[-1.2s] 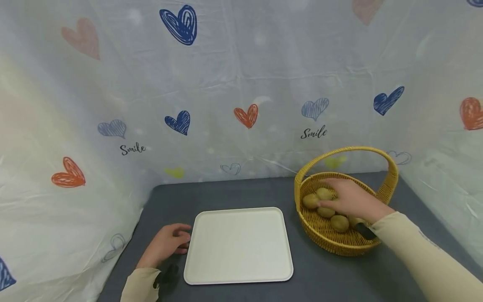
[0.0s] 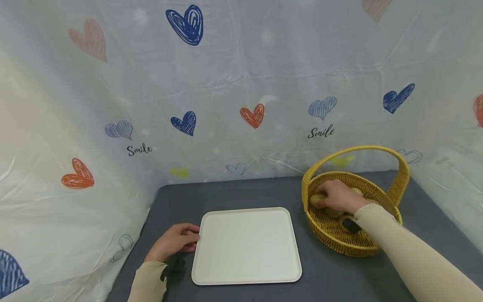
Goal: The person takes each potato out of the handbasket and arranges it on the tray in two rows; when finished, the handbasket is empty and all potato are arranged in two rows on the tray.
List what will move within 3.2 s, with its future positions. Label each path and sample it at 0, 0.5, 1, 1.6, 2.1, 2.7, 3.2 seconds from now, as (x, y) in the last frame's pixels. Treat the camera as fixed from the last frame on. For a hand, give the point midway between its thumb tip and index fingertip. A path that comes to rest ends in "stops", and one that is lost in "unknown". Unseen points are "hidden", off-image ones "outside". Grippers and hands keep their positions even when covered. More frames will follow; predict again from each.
yellow-brown potato: (318, 200) (324, 195) (317, 209) (253, 217) (215, 222) stops
right hand: (312, 201) (319, 194) (313, 210) (250, 219) (212, 224) stops

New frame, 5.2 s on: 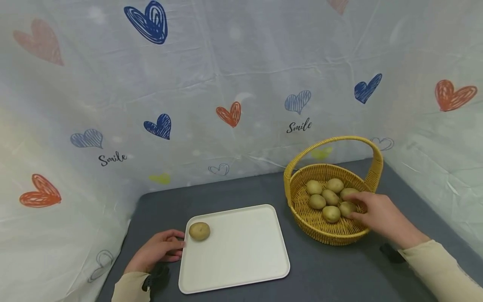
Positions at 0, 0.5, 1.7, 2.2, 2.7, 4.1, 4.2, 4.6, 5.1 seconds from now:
yellow-brown potato: (350, 195) (351, 195) (348, 196) (348, 195) (351, 193) (227, 226) (225, 226) stops
right hand: (344, 207) (350, 199) (344, 193) (343, 192) (343, 192) (225, 227) (223, 228) stops

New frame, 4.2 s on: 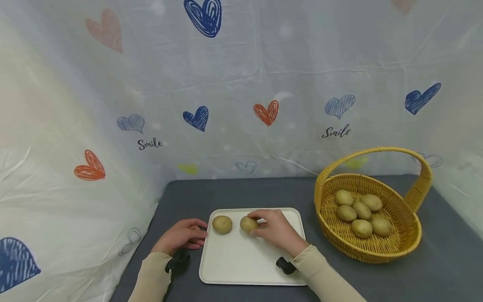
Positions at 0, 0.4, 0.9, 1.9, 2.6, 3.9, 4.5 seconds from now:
right hand: (248, 226) (246, 226) (244, 226) (243, 224) (241, 223) (315, 221) (343, 193)

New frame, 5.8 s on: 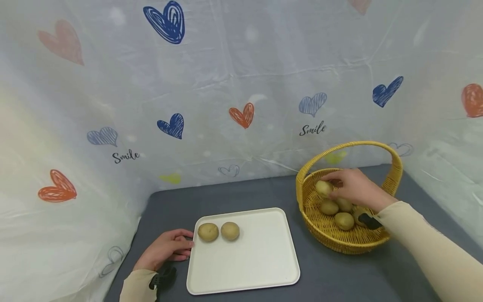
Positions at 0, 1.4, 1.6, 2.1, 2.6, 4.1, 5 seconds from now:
yellow-brown potato: (324, 188) (252, 226) stops
right hand: (322, 188) (249, 227) (248, 228) (250, 228) (249, 229) (249, 226) (337, 220)

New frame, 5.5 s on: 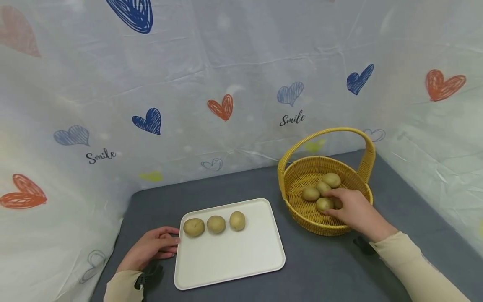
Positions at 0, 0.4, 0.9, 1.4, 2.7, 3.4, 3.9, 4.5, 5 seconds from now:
yellow-brown potato: (325, 206) (324, 205) (324, 205) (321, 200) (256, 213) stops
right hand: (321, 204) (320, 204) (318, 205) (316, 199) (253, 213) stops

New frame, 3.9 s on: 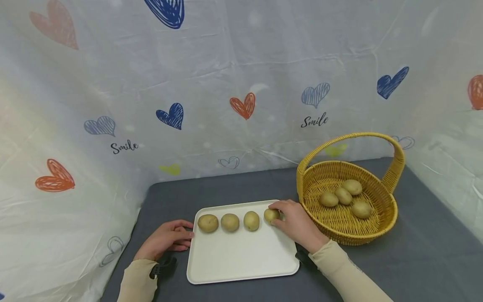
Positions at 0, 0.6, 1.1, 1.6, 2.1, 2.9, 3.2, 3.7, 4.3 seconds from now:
right hand: (269, 215) (270, 215) (269, 215) (274, 218) (335, 198) (349, 189) (352, 187) stops

